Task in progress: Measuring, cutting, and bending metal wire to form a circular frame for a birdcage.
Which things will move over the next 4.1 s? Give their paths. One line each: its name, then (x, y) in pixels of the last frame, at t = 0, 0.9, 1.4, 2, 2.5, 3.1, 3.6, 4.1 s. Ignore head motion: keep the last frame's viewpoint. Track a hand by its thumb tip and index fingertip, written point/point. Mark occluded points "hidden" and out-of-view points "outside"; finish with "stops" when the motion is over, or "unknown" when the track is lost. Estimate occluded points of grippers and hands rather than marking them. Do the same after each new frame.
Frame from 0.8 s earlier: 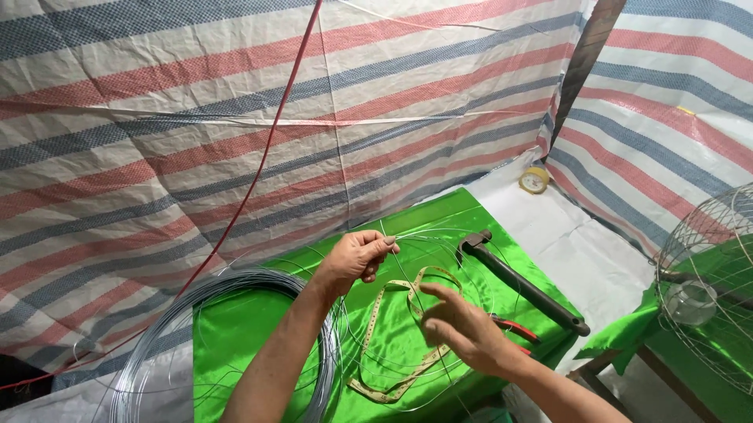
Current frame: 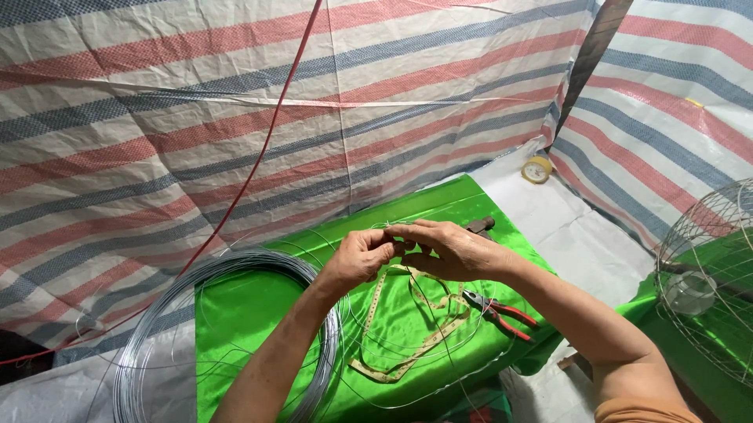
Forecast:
left hand: (401, 243)/(397, 253) (392, 255)/(399, 249) (395, 254)/(400, 250) (395, 259)/(400, 259) (391, 259)/(398, 260) (408, 282)/(391, 249) (401, 289)/(394, 259) (394, 290)/(395, 266)
right hand: (404, 262)/(381, 227) (403, 283)/(387, 226) (404, 282)/(397, 246) (404, 269)/(402, 268) (396, 268)/(403, 272) (397, 265)/(398, 273) (398, 276)/(393, 273) (398, 281)/(393, 278)

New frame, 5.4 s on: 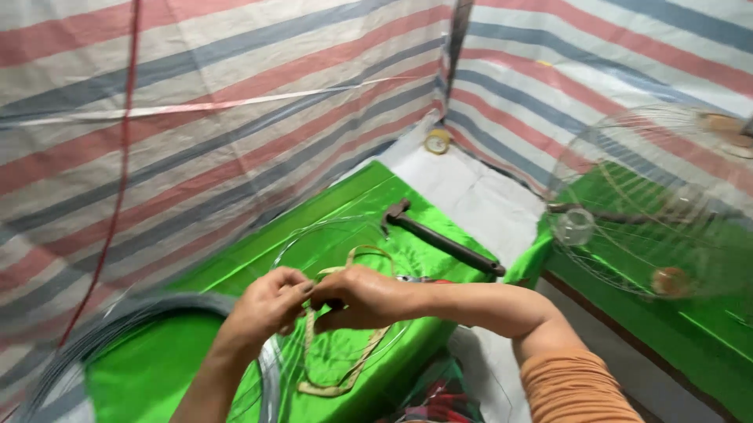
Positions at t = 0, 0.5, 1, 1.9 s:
thin wire hoop with attached strands: (341, 288) (326, 299) stops
left hand: (307, 286)/(308, 287) (301, 298)/(297, 276) (303, 298)/(301, 272) (314, 308)/(316, 320)
right hand: (325, 328)/(318, 314) (317, 310)/(315, 300) stops

